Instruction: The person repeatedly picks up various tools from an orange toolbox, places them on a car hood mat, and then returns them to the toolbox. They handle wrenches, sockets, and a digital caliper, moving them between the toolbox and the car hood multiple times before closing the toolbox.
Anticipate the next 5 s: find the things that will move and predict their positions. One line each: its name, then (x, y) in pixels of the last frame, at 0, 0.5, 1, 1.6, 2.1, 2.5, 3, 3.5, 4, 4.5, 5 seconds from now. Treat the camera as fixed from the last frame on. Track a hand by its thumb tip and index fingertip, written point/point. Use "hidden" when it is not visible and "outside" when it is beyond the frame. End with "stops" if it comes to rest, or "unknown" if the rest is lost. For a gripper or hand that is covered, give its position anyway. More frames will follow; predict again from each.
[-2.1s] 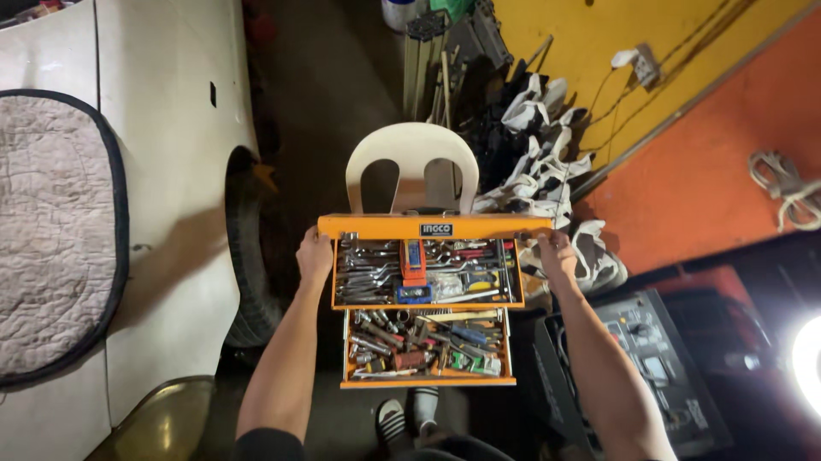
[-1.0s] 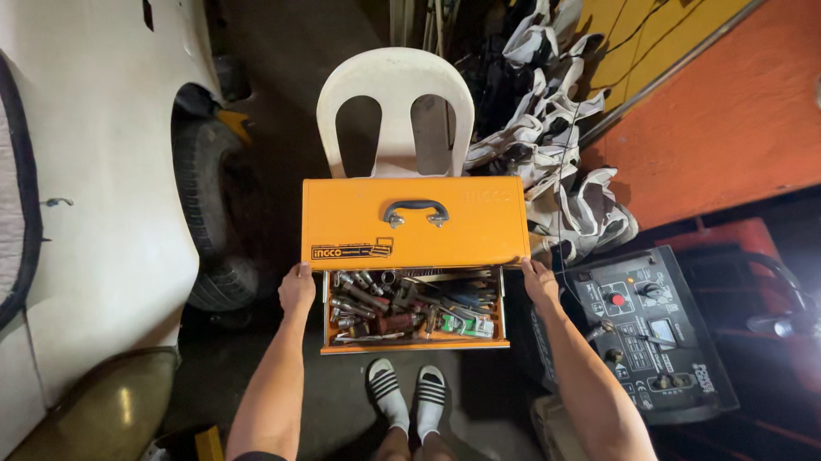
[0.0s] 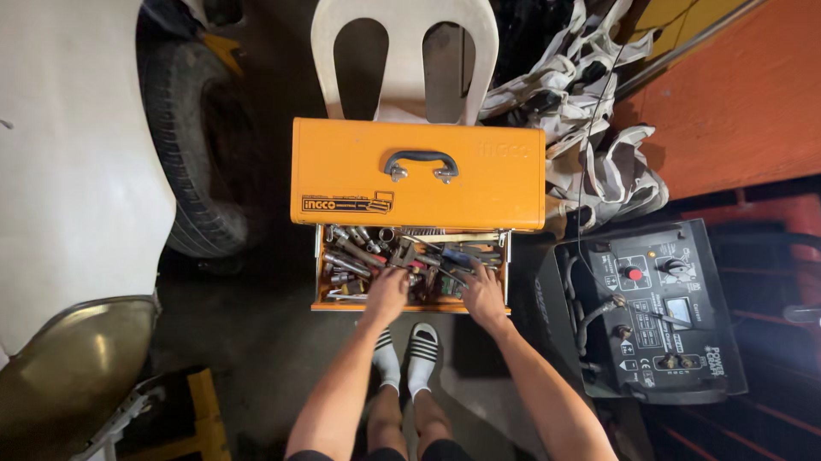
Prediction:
blue-handled screwdriver: (446, 254) (449, 253) (457, 264) (467, 284) (466, 284) (406, 286) (145, 286) outside outside outside outside
left hand: (405, 279)/(406, 268) (419, 284)/(419, 276) (415, 280)/(413, 272) (386, 291)/(396, 289) (365, 335)/(376, 321) (268, 352)/(272, 334) outside outside outside outside outside
right hand: (463, 290)/(462, 275) (455, 276)/(453, 262) (498, 303)/(481, 292) (528, 371)/(516, 357) (548, 365)/(544, 330) (477, 365)/(475, 329) (186, 353)/(183, 312) outside outside outside outside

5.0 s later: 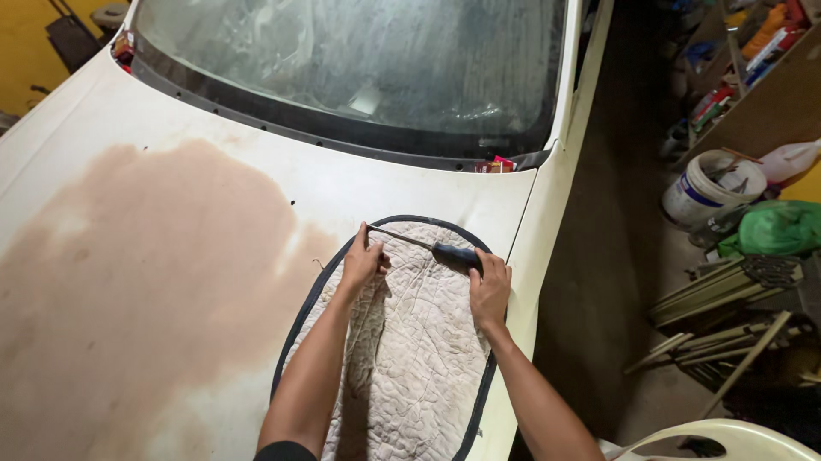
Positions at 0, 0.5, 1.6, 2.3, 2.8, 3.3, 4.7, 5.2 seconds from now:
blue-handled screwdriver: (434, 248) (431, 218) stops
left hand: (381, 244)/(362, 222) (397, 292)/(390, 265) outside outside outside outside outside outside
right hand: (471, 270)/(477, 250) (469, 289)/(490, 256) outside outside outside outside outside outside

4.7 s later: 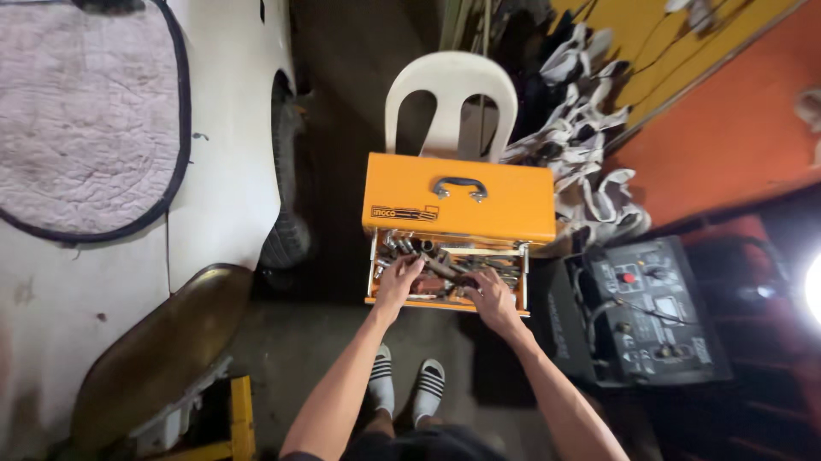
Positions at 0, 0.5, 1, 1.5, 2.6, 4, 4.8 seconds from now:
rusty brown metal bar tool: (441, 268) (459, 275) (306, 251) (151, 231) (125, 106) (109, 84) (109, 84)
left hand: (419, 258)/(421, 254) (423, 283)/(422, 269) (252, 270)/(254, 247) (80, 254)/(87, 233) (99, 131)/(78, 110) (228, 285)/(203, 238) (351, 310)/(333, 263)
right hand: (466, 284)/(466, 269) (491, 297)/(490, 281) (325, 272)/(327, 251) (150, 255)/(155, 232) (140, 111)/(124, 88) (330, 318)/(368, 285) (468, 376)/(513, 349)

